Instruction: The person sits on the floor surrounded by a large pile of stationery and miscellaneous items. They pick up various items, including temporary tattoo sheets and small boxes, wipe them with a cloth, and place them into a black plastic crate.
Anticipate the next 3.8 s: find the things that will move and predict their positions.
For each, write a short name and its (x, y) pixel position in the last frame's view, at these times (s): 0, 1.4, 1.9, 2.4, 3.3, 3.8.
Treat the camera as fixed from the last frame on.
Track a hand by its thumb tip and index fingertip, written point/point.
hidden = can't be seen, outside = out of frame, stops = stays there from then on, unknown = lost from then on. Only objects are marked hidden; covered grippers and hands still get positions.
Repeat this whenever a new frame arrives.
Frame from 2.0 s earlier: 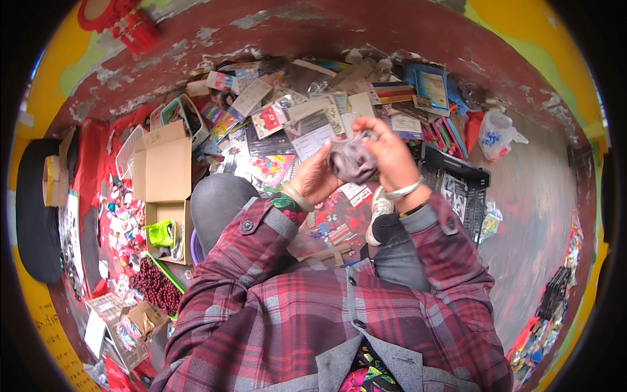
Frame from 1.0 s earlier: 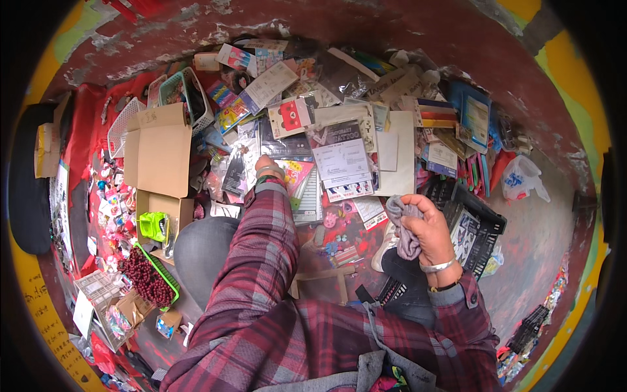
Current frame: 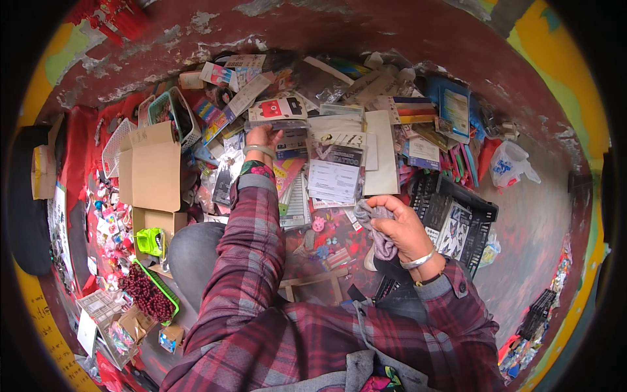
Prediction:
grey wiping cloth: (375, 227) (346, 255) (345, 257) (345, 255) (339, 269) (338, 271)
pink pack of colored paper strips: (286, 173) (286, 173) (282, 167) (271, 168) (364, 137) (367, 98)
bunch of dark blue tattoo packs: (292, 129) (368, 169) stops
left hand: (268, 125)/(269, 122) (256, 195)/(249, 198) (274, 169)/(270, 173) (250, 150)/(247, 152) (329, 141)/(336, 144) (325, 114)/(336, 111)
right hand: (375, 223)/(368, 206) (358, 261)/(342, 249) (359, 260)/(343, 249) (359, 259)/(343, 250) (354, 275)/(339, 267) (353, 275)/(336, 269)

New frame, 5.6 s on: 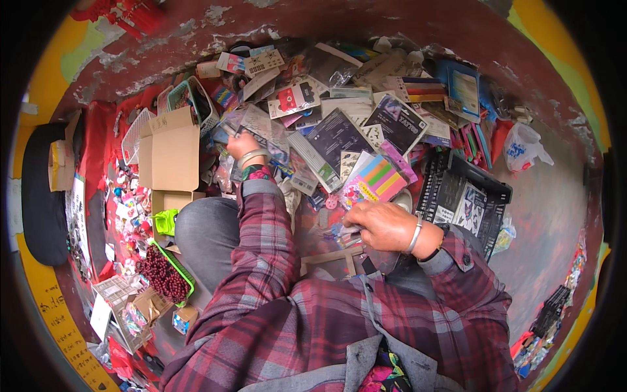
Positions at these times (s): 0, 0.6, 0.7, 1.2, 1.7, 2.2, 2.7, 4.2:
grey wiping cloth: (350, 230) (345, 231) (348, 233) (350, 233) (351, 228) (351, 231) (351, 229) (458, 190)
black tattoo sheet pack: (253, 158) (253, 158) (253, 158) (253, 158) (253, 158) (253, 139) (231, 134) (398, 127)
bunch of white and yellow sticker sheets: (253, 132) (342, 103) (375, 119) (392, 126) (347, 192) stops
bunch of dark blue tattoo packs: (364, 132) (364, 132) (359, 133) (335, 134) (370, 132) (370, 132) (370, 132) hidden
left hand: (243, 130)/(236, 134) (288, 115)/(288, 108) (322, 123)/(323, 117) (320, 143)/(323, 144) (256, 176)/(260, 176) (266, 142)/(265, 142) (241, 133)/(243, 134) (286, 90)/(303, 77)
right hand: (365, 231)/(351, 225) (362, 234)/(349, 227) (363, 234)/(349, 228) (366, 235)/(352, 230) (368, 229)/(355, 223) (368, 231)/(354, 226) (367, 232)/(355, 225) (451, 149)/(442, 155)

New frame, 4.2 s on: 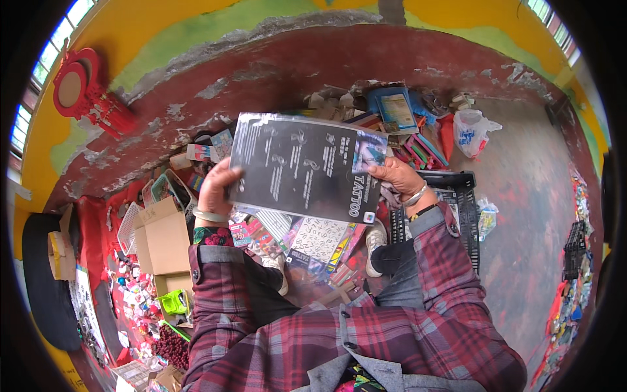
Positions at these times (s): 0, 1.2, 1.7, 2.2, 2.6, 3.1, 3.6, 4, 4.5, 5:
grey wiping cloth: (390, 193) (325, 152) (330, 148) (314, 142) (331, 155) (346, 141) (320, 132) (360, 136) (406, 121) (343, 139)
black tattoo sheet pack: (308, 168) (305, 146) (314, 158) (326, 159) (332, 173) (343, 182) (353, 186) (347, 181) (323, 166) (338, 181)
left hand: (232, 169)/(242, 156) (270, 148)/(293, 135) (268, 151)/(305, 134) (284, 153)/(309, 141) (316, 173)/(329, 161) (331, 204)/(346, 182) (337, 212)/(353, 188) (322, 204)/(337, 175) (288, 186)/(299, 157) (313, 201)/(329, 175)
right hand: (369, 165)/(365, 173) (321, 166)/(315, 140) (310, 182)/(310, 140) (305, 180)/(301, 143) (333, 147)/(332, 124) (349, 131)/(346, 115) (318, 155)/(313, 140) (367, 121)/(361, 125) (420, 108)/(407, 107) (350, 122)/(347, 116)

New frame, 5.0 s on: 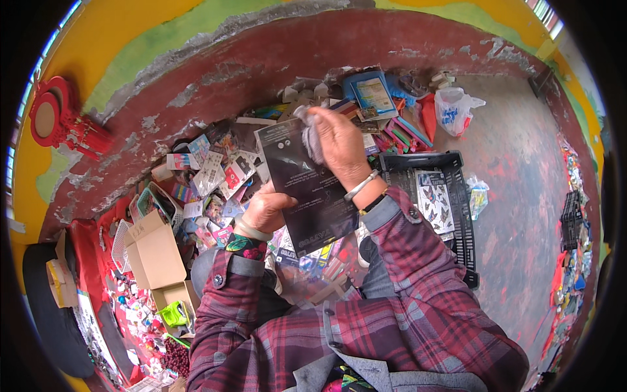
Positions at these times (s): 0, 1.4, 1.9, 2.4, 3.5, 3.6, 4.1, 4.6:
grey wiping cloth: (312, 135) (298, 154) (268, 173) (287, 144) (303, 147) (292, 149) (282, 159) (352, 123)
black tattoo sheet pack: (308, 183) (284, 164) (276, 154) (285, 157) (250, 135) (252, 138) (255, 136) (264, 132)
left hand: (289, 203)/(303, 174) (265, 177)/(291, 156) (235, 170)/(256, 158) (267, 189)/(277, 159) (230, 158)/(247, 146) (234, 159)/(250, 147) (232, 159)/(247, 146) (242, 165)/(246, 147)
right hand: (317, 117)/(314, 110) (301, 137)/(302, 130) (264, 193)/(259, 169) (287, 156)/(285, 132) (304, 144)/(303, 124) (289, 161)/(286, 139) (284, 175)/(277, 152) (366, 110)/(349, 107)

